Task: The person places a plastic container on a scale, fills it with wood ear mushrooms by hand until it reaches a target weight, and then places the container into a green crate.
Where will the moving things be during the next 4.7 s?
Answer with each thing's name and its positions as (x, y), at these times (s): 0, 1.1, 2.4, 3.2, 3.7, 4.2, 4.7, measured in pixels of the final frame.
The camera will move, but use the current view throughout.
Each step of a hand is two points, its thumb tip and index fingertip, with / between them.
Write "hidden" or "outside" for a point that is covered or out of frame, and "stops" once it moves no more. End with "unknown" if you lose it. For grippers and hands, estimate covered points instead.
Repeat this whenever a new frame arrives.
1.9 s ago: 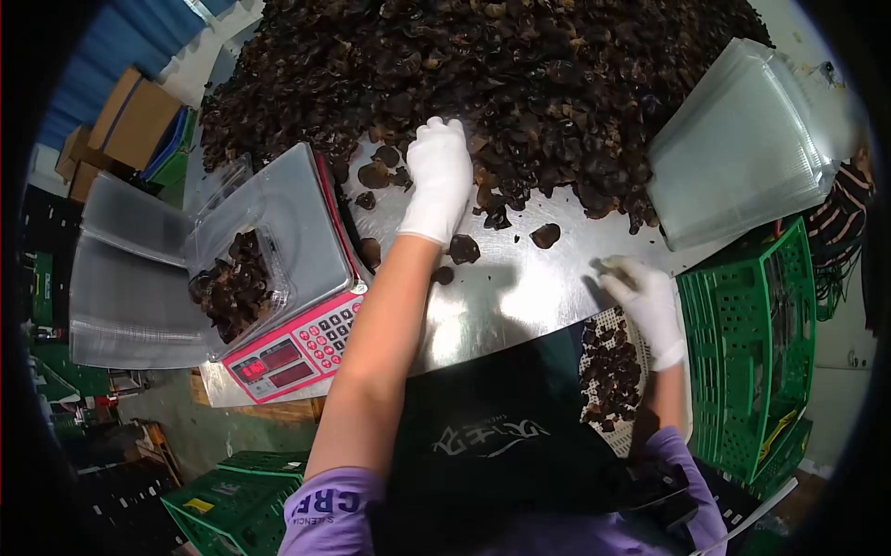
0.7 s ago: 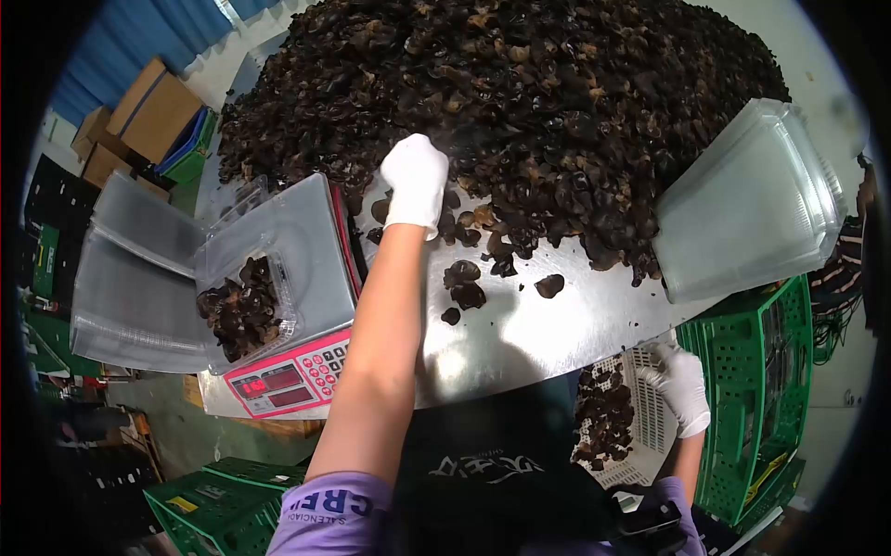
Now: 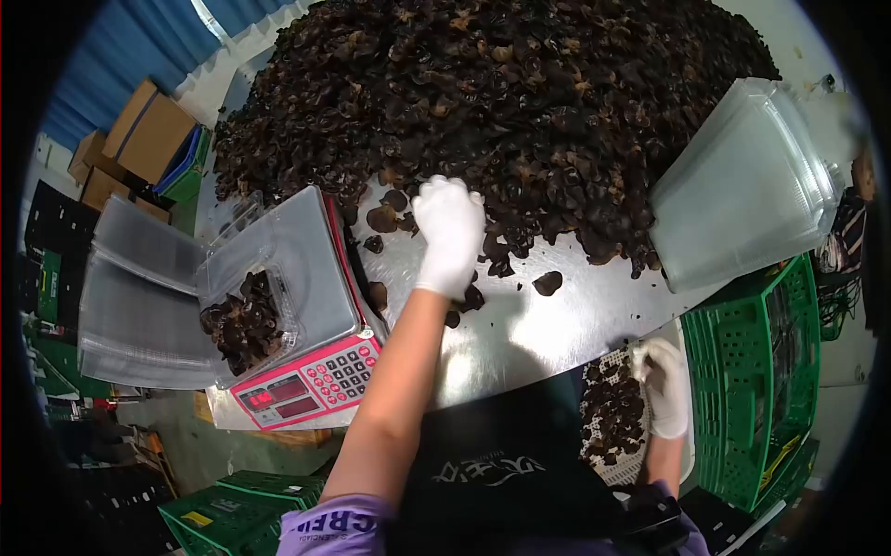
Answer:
brown wood ear mushroom piece: (472, 297) (472, 297) (445, 278) (474, 310) (516, 337) (501, 312) (468, 296)
small dark wood ear mushroom piece: (547, 284) (547, 284) (547, 284) (547, 284) (547, 284) (547, 284) (530, 298)
left hand: (473, 192)/(456, 192) (538, 378)/(545, 370) (439, 313)/(435, 294) (488, 314)/(491, 307) (515, 344)/(519, 344) (503, 326)/(514, 306) (478, 325)/(447, 284)
right hand: (650, 349)/(640, 355) (585, 315)/(597, 279) (445, 281)/(448, 270) (507, 309)/(498, 295) (539, 335)/(534, 327) (667, 359)/(670, 356) (520, 318)/(524, 287)

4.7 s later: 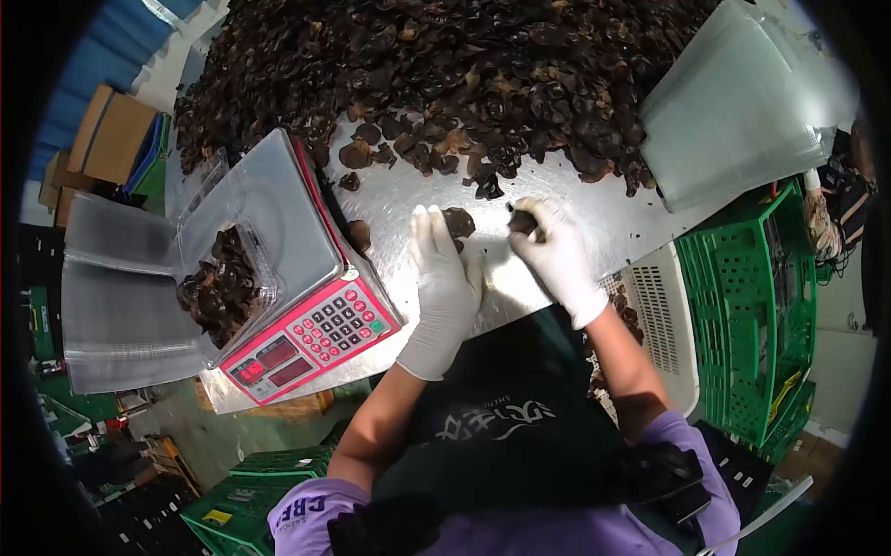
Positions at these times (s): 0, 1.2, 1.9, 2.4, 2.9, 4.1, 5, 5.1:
handful of wood ear mushrooms: hidden (467, 233) (458, 247) (452, 249) (451, 255) (471, 236) (454, 247) (450, 248)
left hand: (471, 254)/(433, 211) (480, 262)/(416, 206) (468, 259)/(443, 226) (455, 261)/(445, 230) (455, 265)/(449, 240) (465, 253)/(462, 224) (478, 273)/(413, 223) (477, 273)/(409, 224)
right hand: (515, 241)/(516, 207) (515, 193)/(507, 185) (450, 209)/(426, 199) (634, 266)/(633, 257) (590, 261)/(576, 242) (606, 189)/(616, 157) (445, 169)/(438, 147) (443, 161)/(440, 151)

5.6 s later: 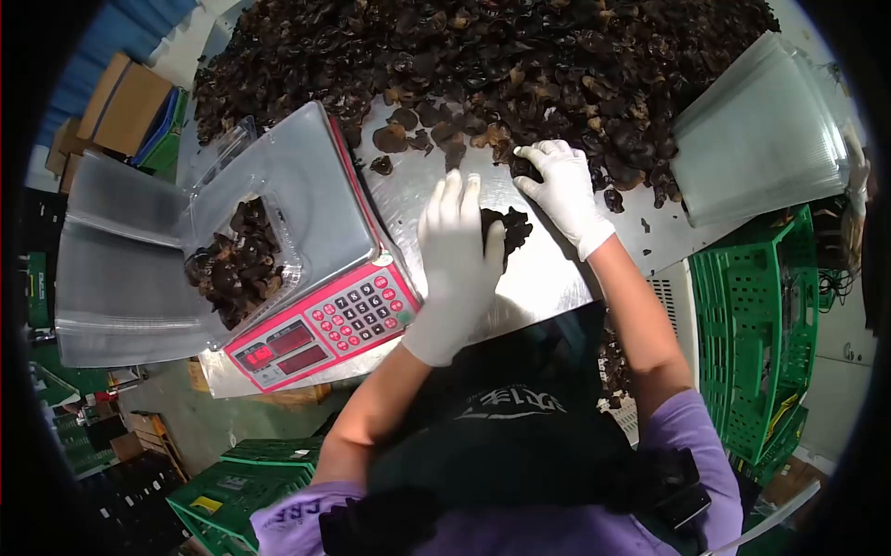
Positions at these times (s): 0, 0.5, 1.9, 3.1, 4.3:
handful of wood ear mushrooms: (507, 231) (507, 231) (507, 236) (494, 242) (557, 191)
small cluster of dark wood ear mushrooms: (526, 168) (567, 189) (559, 193) (562, 205) hidden
left hand: (494, 229)/(466, 177) (504, 168)/(495, 168) (480, 242)/(483, 221) (484, 289)/(458, 226) (541, 216)/(539, 176)
right hand: (521, 180)/(520, 157) (624, 183)/(627, 161) (571, 180)/(569, 163) (582, 235)/(591, 189) (565, 213)/(553, 156)

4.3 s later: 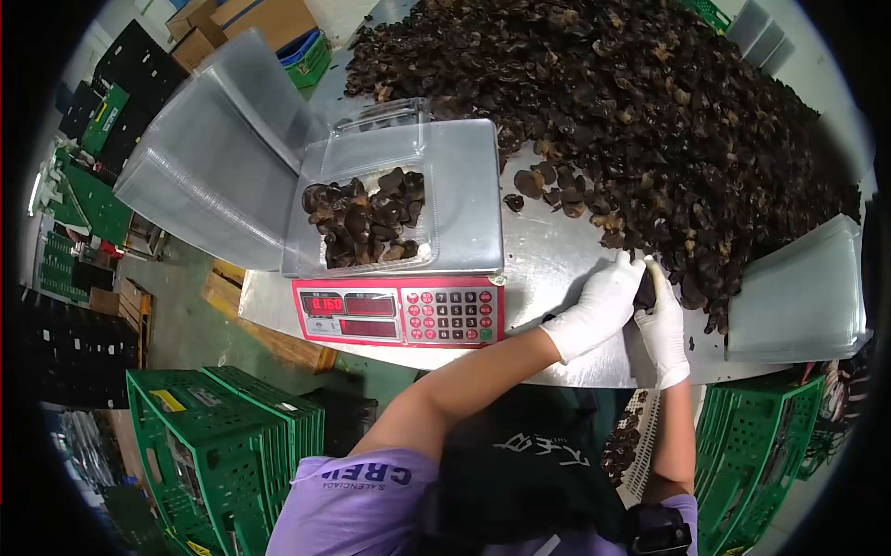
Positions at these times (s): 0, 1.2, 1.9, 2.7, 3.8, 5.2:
handful of wood ear mushrooms: (645, 288) (329, 219) (345, 221) stops
a few wood ear mushroom pieces: hidden hidden hidden hidden (354, 153) (399, 155)
left hand: (623, 302)/(636, 270) (318, 205)/(307, 176) (334, 211)/(332, 183) (290, 240)/(281, 215) (347, 170)/(353, 149) (372, 130)/(380, 113)
right hand: (640, 308)/(651, 258) (377, 229)/(364, 190) (381, 207)/(380, 184) (471, 300)/(467, 262) (435, 195)/(443, 162) (392, 59)/(371, 48)

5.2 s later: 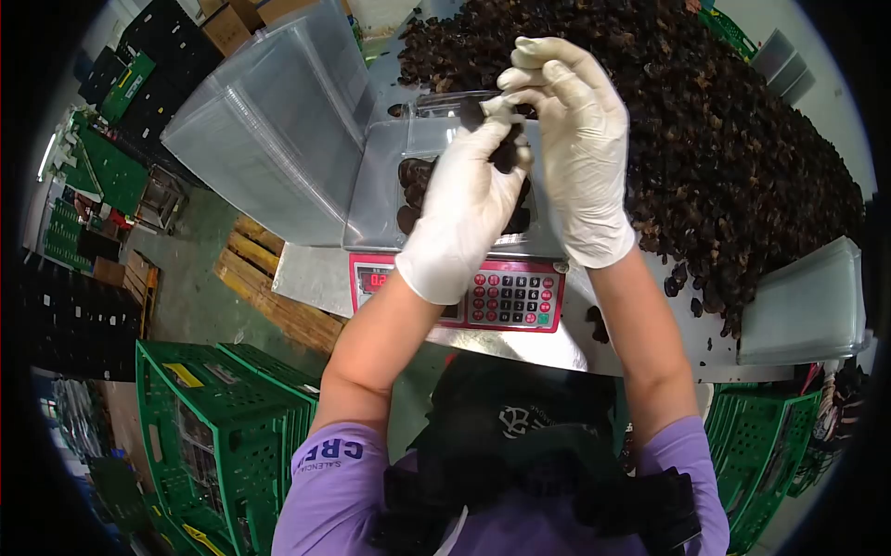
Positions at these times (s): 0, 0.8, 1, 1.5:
a few wood ear mushroom pieces: (498, 142) (236, 68) stops
flat wood ear mushroom piece: hidden (539, 119) (518, 116) hidden
left hand: (493, 113)/(496, 100) (219, 36)/(215, 21) (451, 118)/(454, 60) (357, 138)/(357, 109)
right hand: (558, 60)/(535, 44) (552, 117)/(544, 112) (542, 112)/(526, 111) (658, 405)/(659, 380)

